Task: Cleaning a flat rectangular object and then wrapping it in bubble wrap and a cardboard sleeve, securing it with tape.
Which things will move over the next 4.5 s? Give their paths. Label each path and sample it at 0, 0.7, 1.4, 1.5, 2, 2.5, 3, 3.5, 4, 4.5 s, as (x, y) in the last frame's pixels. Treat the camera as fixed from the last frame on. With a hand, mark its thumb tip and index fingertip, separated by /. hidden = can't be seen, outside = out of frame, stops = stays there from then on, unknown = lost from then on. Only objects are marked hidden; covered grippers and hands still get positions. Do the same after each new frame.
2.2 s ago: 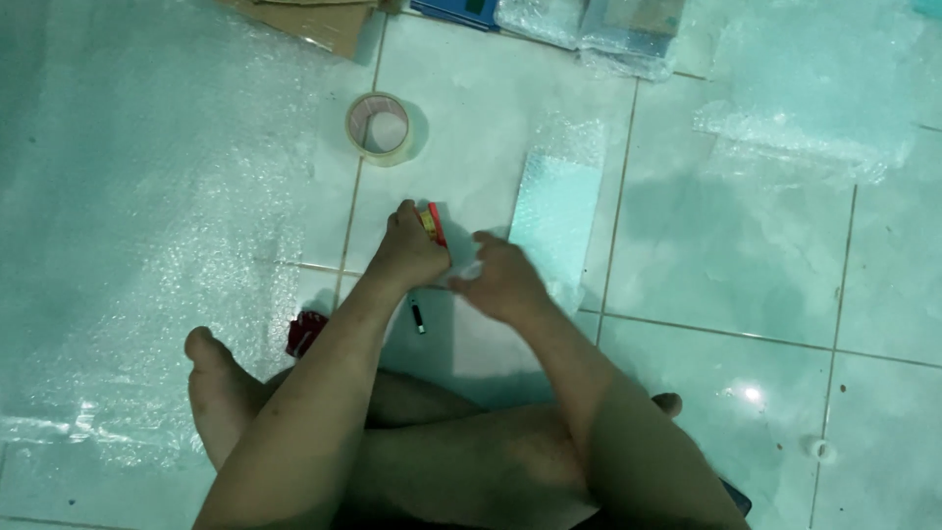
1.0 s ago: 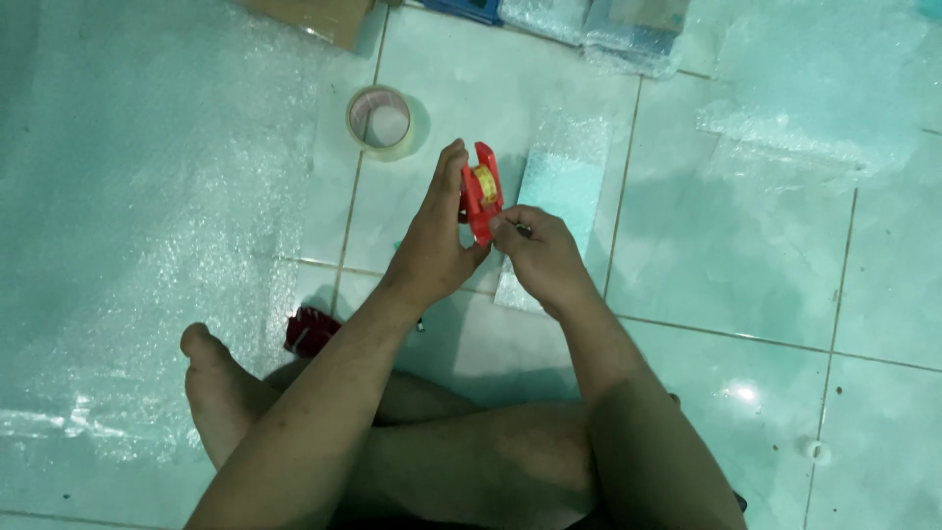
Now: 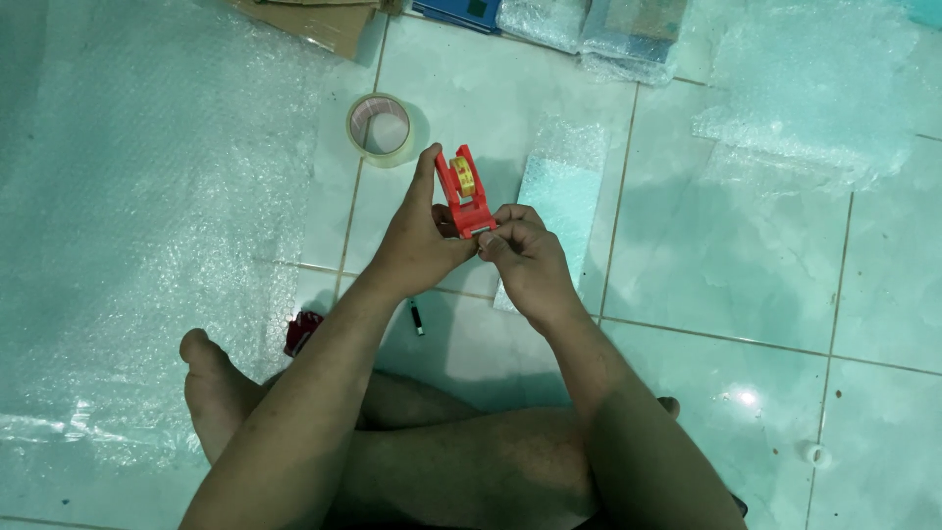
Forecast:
red tape dispenser: (464, 191) (457, 197) (445, 200) (443, 200) (430, 203) stops
bubble-wrapped flat rectangular object: (556, 208) (556, 208) (511, 226) (496, 233) (504, 256) (476, 283) (493, 282) (515, 266) (509, 280) (497, 282)
left hand: (477, 241)/(433, 151) (479, 227)/(430, 169) (481, 203)/(435, 153) (484, 201)/(467, 173) (495, 229)/(495, 245) (472, 232)/(460, 233) (492, 258)/(485, 270) (456, 265)/(470, 176) (478, 260)/(496, 226) (483, 279)/(477, 229)
right hand: (487, 236)/(479, 252) (544, 215)/(573, 204) (532, 246)/(568, 163) (525, 259)/(555, 160) (534, 231)/(595, 132) (523, 265)/(565, 178) (519, 246)/(553, 171) (519, 260)/(591, 144) (537, 279)/(573, 152) (505, 278)/(545, 153)

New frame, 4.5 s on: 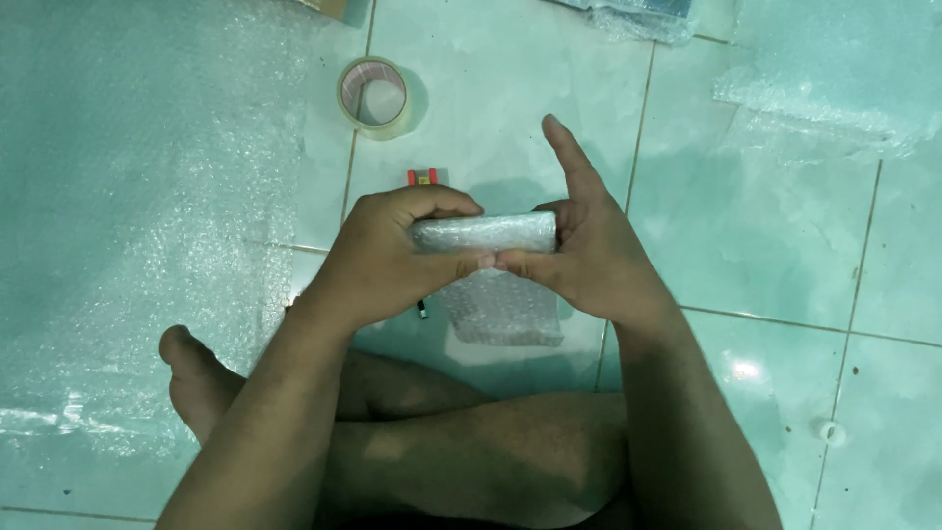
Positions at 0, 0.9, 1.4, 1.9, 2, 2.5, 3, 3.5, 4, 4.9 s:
bubble-wrapped flat rectangular object: (497, 274) (476, 276) (460, 265) (458, 260) (459, 260) (464, 257) (468, 258) (473, 259) (476, 272) (545, 243)
left hand: (482, 269)/(475, 213) (479, 249)/(475, 208) (464, 231)/(457, 195) (462, 218)/(460, 190) (463, 218)/(460, 189) (467, 217)/(468, 191) (472, 229)/(470, 199) (476, 224)/(469, 194) (476, 219)/(466, 195) (413, 238)/(388, 176)
right hand: (506, 266)/(550, 125) (523, 282)/(577, 121) (547, 250)/(544, 242) (508, 250)/(543, 203) (509, 245)/(546, 204) (513, 235)/(550, 206) (510, 237)/(545, 211) (505, 237)/(536, 220) (508, 250)/(525, 232) (585, 180)/(578, 186)

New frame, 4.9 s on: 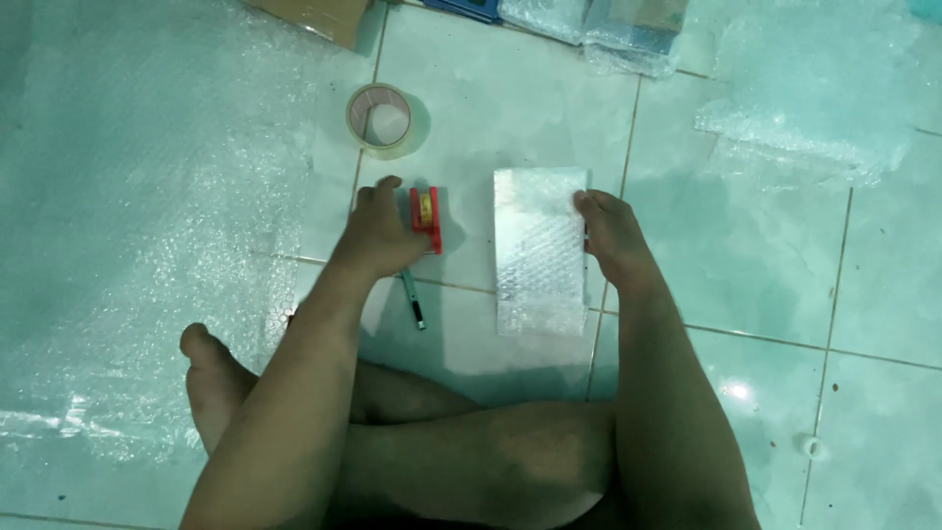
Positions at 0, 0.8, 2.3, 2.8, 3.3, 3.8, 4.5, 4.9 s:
red tape dispenser: (425, 219) (480, 189) (473, 166) (465, 178) (442, 201) stops
bubble-wrapped flat rectangular object: (542, 250) (547, 243) (547, 243) (547, 243) (550, 240) (524, 236) (513, 217) (512, 218)
left hand: (420, 243)/(397, 188) (491, 238)/(458, 149) (487, 209)/(441, 141) (472, 217)/(428, 152) (439, 245)/(409, 181) (467, 203)/(477, 156) (467, 211)/(484, 175) (464, 211)/(480, 180)
right hand: (578, 193)/(572, 200) (487, 235)/(490, 221) (491, 224)/(485, 244) (537, 207)/(563, 195) (578, 213)/(626, 174) (556, 211)/(610, 135) (518, 227)/(505, 221) (525, 225)/(515, 218)

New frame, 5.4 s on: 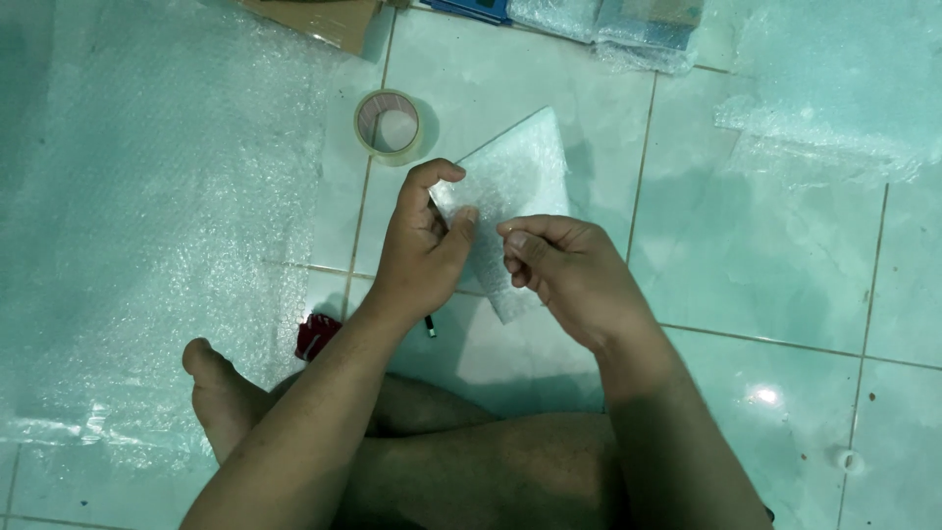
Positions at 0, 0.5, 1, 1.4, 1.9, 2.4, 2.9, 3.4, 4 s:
bubble-wrapped flat rectangular object: (506, 209) (520, 204) (527, 211) (527, 217) (526, 228) (521, 234) (526, 272) (525, 284) (518, 246)
left hand: (464, 214)/(462, 184) (477, 221)/(480, 198) (486, 227)/(496, 208) (482, 228)/(496, 210) (484, 235)/(499, 218) (472, 231)/(485, 211) (492, 250)/(505, 201) (499, 258)/(523, 224) (471, 216)/(475, 166)
right hand: (514, 237)/(499, 232) (511, 222)/(488, 236) (513, 221)/(492, 245) (509, 229)/(491, 259) (511, 237)/(500, 272) (497, 249)/(505, 268) (515, 251)/(557, 178) (519, 240)/(554, 235) (554, 214)/(588, 165)

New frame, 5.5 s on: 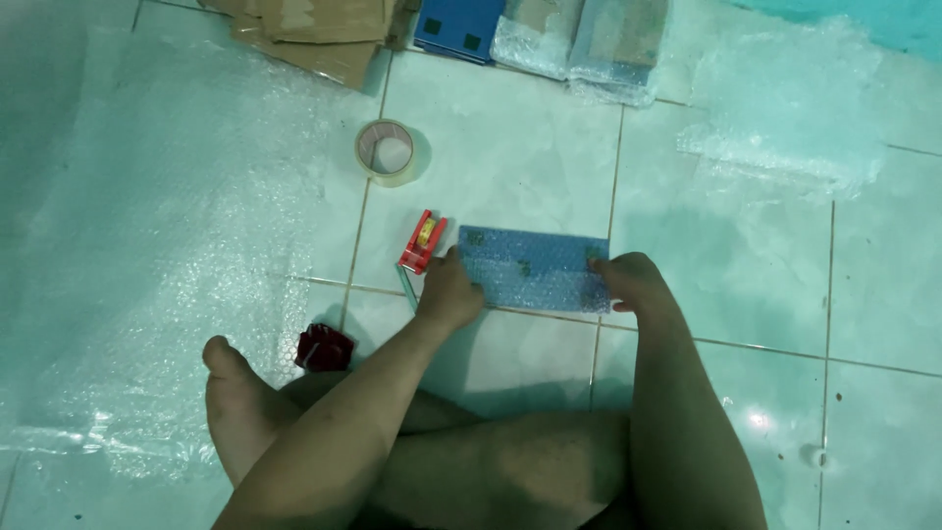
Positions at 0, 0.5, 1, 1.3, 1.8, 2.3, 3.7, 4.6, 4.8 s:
bubble-wrapped flat rectangular object: (533, 271) (521, 282) (521, 282) (521, 282) (521, 282) (543, 282) (539, 260) (535, 249) (541, 243)
folded brown cardboard piece: (327, 18) (327, 18) (346, 20) (341, 13) (491, 160) (461, 160) (564, 227) (548, 250) (553, 245)
left hand: (474, 286)/(464, 259) (323, 115)/(318, 116) (255, 44)/(260, 37) (280, 43)/(287, 25) (471, 212)/(465, 173) (375, 171)/(405, 165) (507, 218)/(496, 212) (522, 251)/(508, 233) (520, 248)/(513, 231)
right hand: (596, 263)/(611, 271) (495, 134)/(500, 136) (406, 3)/(420, 3) (424, 31)/(421, 37) (549, 237)/(552, 235) (517, 328)/(527, 242) (527, 216)/(516, 219) (523, 244)/(556, 203) (551, 240)/(557, 200)

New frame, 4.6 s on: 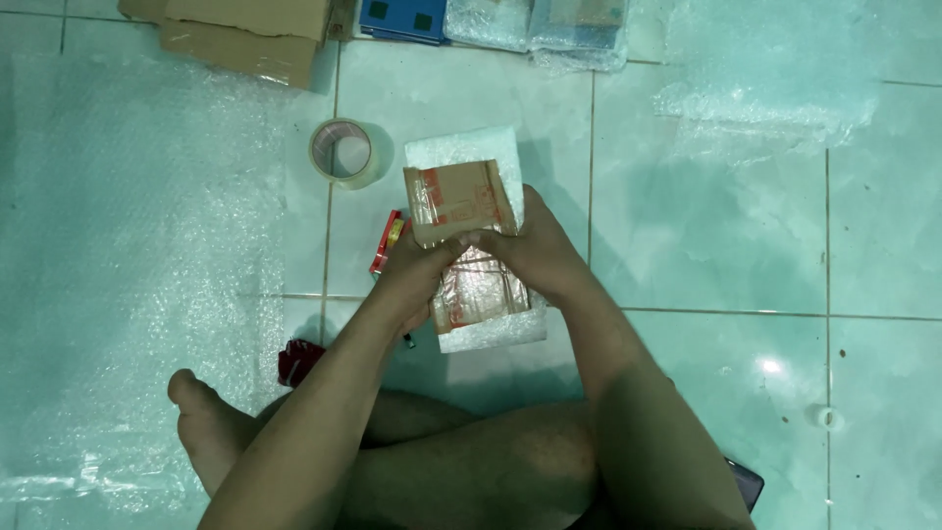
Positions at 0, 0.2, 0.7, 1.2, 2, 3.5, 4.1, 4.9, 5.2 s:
red tape dispenser: (389, 243) (389, 243) (398, 243) (403, 230) (403, 230) (403, 230) (403, 230) (403, 230) hidden
bubble-wrapped flat rectangular object: (474, 238) (479, 231) (539, 231) (528, 230) (528, 212) stops
folded brown cardboard piece: (468, 244) (472, 239) (530, 237) (514, 231) (520, 201) stops
roll of clear packing tape: (343, 153) (343, 153) (343, 153) (343, 153) (350, 137) (461, 188) (452, 190) (432, 200) (423, 209)
left hand: (469, 240)/(457, 221) (465, 237)/(461, 219) (382, 211)/(370, 195) (344, 206)/(354, 208) (328, 146)/(328, 146) (432, 219)/(434, 225) (439, 221)/(420, 194) (434, 234)/(383, 187) (423, 240)/(376, 188)
right hand: (463, 234)/(499, 185) (494, 226)/(500, 182) (549, 222)/(576, 198) (524, 205)/(557, 171) (385, 139)/(399, 122) (492, 214)/(495, 210) (476, 234)/(496, 187) (461, 236)/(479, 206) (455, 240)/(467, 207)

